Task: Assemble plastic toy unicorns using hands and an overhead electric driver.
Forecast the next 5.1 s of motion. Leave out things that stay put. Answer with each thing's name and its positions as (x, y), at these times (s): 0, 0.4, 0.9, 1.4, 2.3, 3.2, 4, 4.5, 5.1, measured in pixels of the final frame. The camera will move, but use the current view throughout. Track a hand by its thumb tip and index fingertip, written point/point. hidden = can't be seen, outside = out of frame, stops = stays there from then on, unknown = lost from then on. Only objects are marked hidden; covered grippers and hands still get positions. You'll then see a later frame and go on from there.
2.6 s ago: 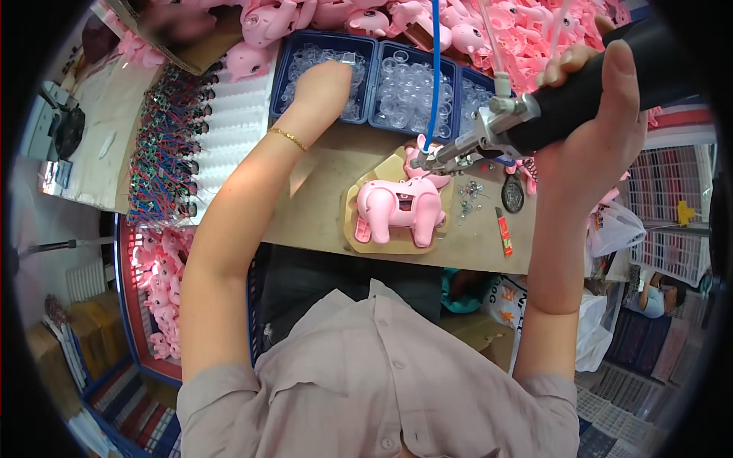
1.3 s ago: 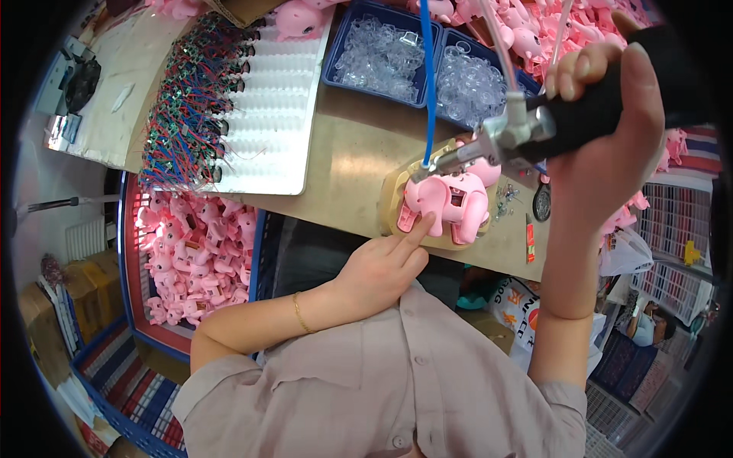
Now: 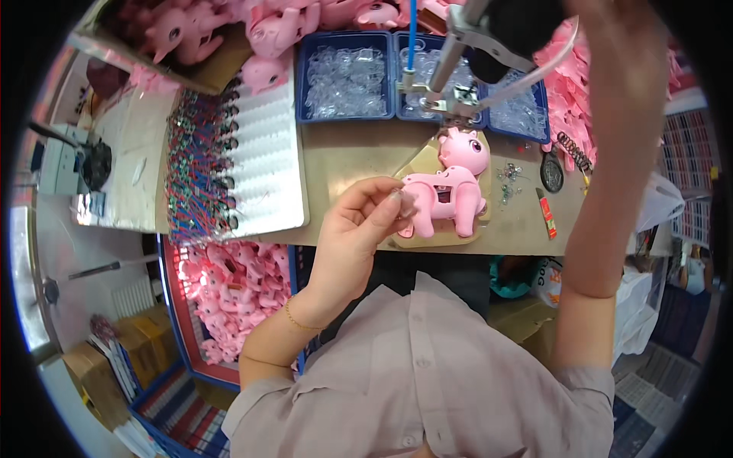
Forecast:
black electric screwdriver: hidden (472, 26) (472, 26) (472, 26) (472, 26) (472, 26) (472, 26) outside outside
pink toy unicorn: (444, 192) (444, 192) (444, 183) (446, 184) (391, 201) (364, 204) (378, 258) hidden hidden
small clear plastic part: (407, 204) (454, 195) (435, 181) hidden hidden (310, 197) (363, 297) hidden hidden
left hand: (400, 202)/(406, 193) (444, 212)/(441, 185) (424, 213)/(428, 180) (422, 221)/(431, 186) (364, 215)/(402, 197) (379, 245)/(377, 212) (369, 280)/(350, 236) (247, 251)/(243, 225) outside

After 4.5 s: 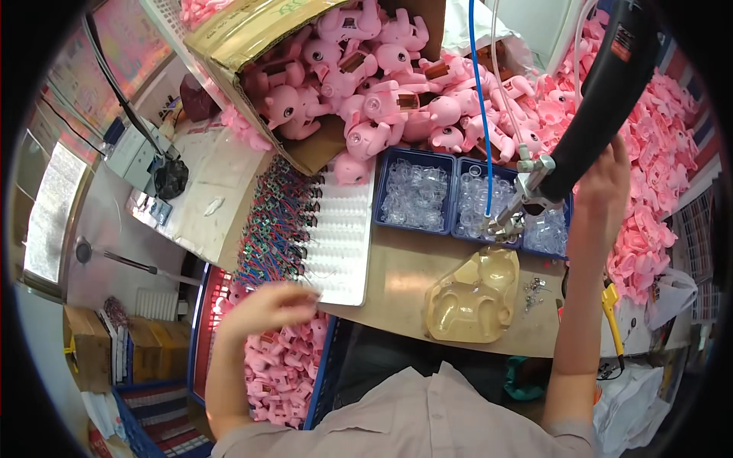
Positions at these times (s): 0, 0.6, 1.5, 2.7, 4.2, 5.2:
black electric screwdriver: (586, 128) (596, 122) (601, 171) (586, 195) (636, 258) (605, 198)
pink toy unicorn: hidden (381, 100) (476, 294) (500, 288) (498, 293) (473, 299)
left hand: (311, 311)/(310, 289) (411, 106)/(404, 87) (440, 285)/(467, 287) (494, 302)/(496, 270) (484, 288)/(497, 265) (440, 203)/(439, 200)
right hand: (607, 177)/(613, 133) (588, 120)/(589, 92) (633, 109)/(619, 96) (621, 168)/(613, 144) (676, 213)/(653, 179) (648, 136)/(623, 122)

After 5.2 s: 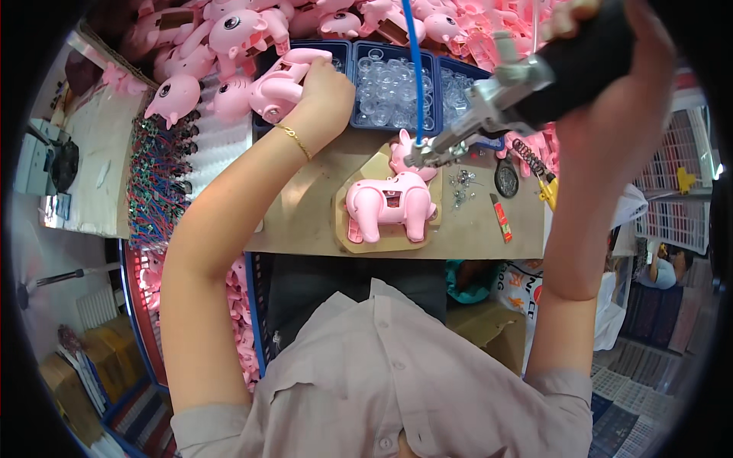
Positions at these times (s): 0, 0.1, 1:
black electric screwdriver: (555, 80) (538, 69) (477, 77)
left hand: (340, 97)/(340, 94) (338, 100)/(337, 95) (281, 120)/(296, 111)

